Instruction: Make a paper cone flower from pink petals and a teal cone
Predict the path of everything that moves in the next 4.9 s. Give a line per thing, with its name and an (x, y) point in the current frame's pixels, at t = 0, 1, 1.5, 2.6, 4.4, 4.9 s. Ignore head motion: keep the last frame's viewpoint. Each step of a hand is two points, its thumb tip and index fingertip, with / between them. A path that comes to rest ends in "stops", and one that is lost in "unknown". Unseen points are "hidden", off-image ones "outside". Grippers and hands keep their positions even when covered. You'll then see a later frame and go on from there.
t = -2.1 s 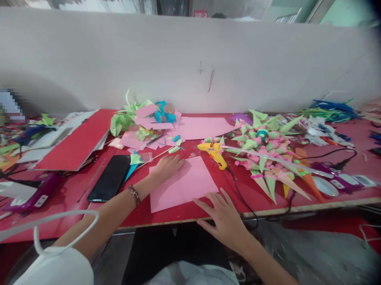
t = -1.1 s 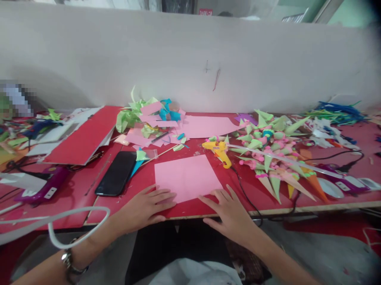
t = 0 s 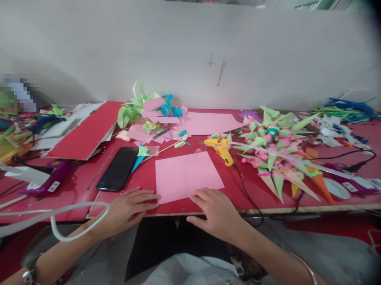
pink paper sheet: (188, 176) (179, 178) (182, 180) (185, 173) hidden (184, 200)
left hand: (144, 209)/(160, 206) (163, 215)/(171, 205) (158, 215)/(165, 201) (169, 195)/(157, 203) unknown
right hand: (188, 218)/(190, 199) (182, 210)/(177, 199) (177, 216)/(172, 201) (167, 196)/(170, 196) unknown

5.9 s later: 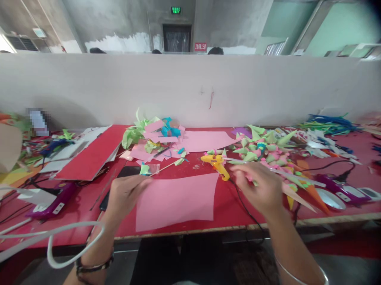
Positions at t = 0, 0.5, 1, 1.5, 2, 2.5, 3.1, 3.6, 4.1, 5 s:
pink paper sheet: (177, 202) (183, 197) (186, 205) (189, 184) (179, 187) (182, 191) (199, 190) (204, 195) (200, 197) (205, 191)
left hand: (148, 178)/(150, 184) (166, 177)/(171, 171) (163, 183)/(165, 189) (137, 203)/(162, 184) (183, 207)/(184, 189) (182, 198)/(178, 200) (133, 171)/(123, 153) (174, 146)/(171, 159) (171, 149)/(162, 162) (155, 158)/(154, 151)
right hand: (235, 175)/(230, 174) (194, 180)/(194, 185) (197, 185)/(198, 191) (227, 172)/(222, 178) (173, 219)/(183, 192) (189, 205)/(186, 189) (214, 176)/(207, 173) (217, 176)/(209, 173) (214, 175)/(207, 173) (221, 176)/(215, 173)

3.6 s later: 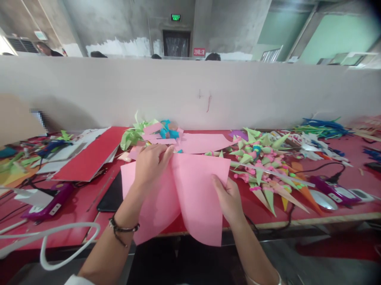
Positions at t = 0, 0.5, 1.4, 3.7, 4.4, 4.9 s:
pink paper sheet: (199, 195) (196, 197) (201, 191) (218, 183) (204, 186) (178, 193)
pink paper half sheet: hidden hidden (154, 195) hidden (130, 184) (130, 184)
left hand: (171, 147)/(168, 159) (168, 150)/(160, 163) (153, 159)/(152, 152) unknown
right hand: (212, 176)/(206, 174) (210, 176)/(203, 174) (217, 177)/(211, 174) (234, 184)/(227, 183) (222, 191)/(221, 187) (200, 211)/(185, 198)

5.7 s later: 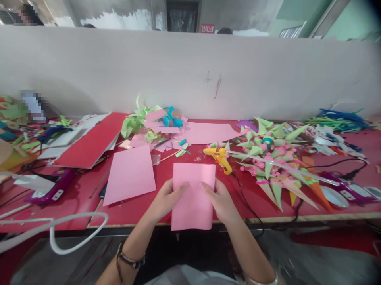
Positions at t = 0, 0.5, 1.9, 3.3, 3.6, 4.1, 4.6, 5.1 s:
pink paper sheet: (193, 196) (195, 194) (196, 195) (192, 201) (196, 210) (201, 213) (206, 220) (186, 214)
left hand: (189, 182)/(190, 185) (191, 182)/(192, 187) (191, 178)/(179, 195) (184, 189)/(185, 195) (185, 189)/(185, 171) (186, 191)/(182, 198) (184, 192)/(181, 200) (169, 191)/(164, 200)
right hand: (200, 184)/(197, 179) (199, 185)/(199, 178) (200, 182)/(198, 180) (206, 180)/(212, 193) (200, 184)/(211, 196) (194, 193)/(199, 203) (205, 191)/(208, 197) (225, 181)/(224, 186)

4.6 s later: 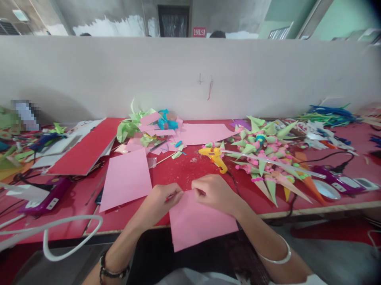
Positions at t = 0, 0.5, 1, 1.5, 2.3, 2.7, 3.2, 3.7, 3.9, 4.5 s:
pink paper sheet: (201, 219) (182, 216) (185, 214) (190, 220) (198, 220) (191, 215) (188, 213) (185, 222) stops
left hand: (179, 194)/(177, 202) (164, 193)/(160, 202) (176, 193)/(176, 197) (170, 194)/(169, 202) (184, 199)/(176, 211) (177, 198)/(167, 210) (173, 196)/(167, 206) (181, 194)/(181, 200) (178, 193)/(178, 198) (170, 192)/(171, 198)
right hand: (200, 191)/(203, 197) (220, 180)/(219, 185) (190, 193)/(195, 200) (194, 195)/(199, 205) (193, 197)/(194, 203) (210, 187)/(210, 193) (197, 192)/(198, 197) (188, 196)/(188, 198) (188, 198)/(189, 202) (195, 196)/(200, 204)

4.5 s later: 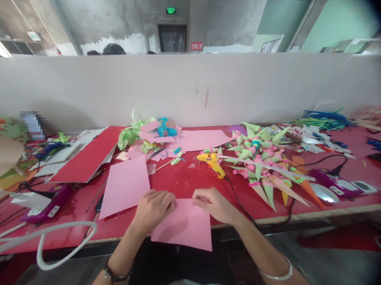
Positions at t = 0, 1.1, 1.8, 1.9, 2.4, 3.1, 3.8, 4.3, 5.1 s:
pink paper sheet: (183, 224) (190, 229) (180, 215) (181, 215) (185, 221) (189, 199) (180, 199) (182, 222) (185, 219)
left hand: (169, 197)/(169, 204) (178, 204)/(171, 216) (164, 195)/(161, 203) (166, 196)/(163, 203) (175, 199)/(177, 207) (160, 201)/(162, 191) (169, 199)/(173, 194) (171, 199)/(173, 205) (168, 201)/(171, 204)
right hand: (192, 201)/(197, 209) (186, 206)/(190, 213) (202, 189)/(197, 188) (195, 196)/(191, 195) (189, 201)/(190, 209) (207, 186)/(206, 192) (201, 191)/(199, 195) (200, 199)/(197, 204) (214, 191)/(213, 197)

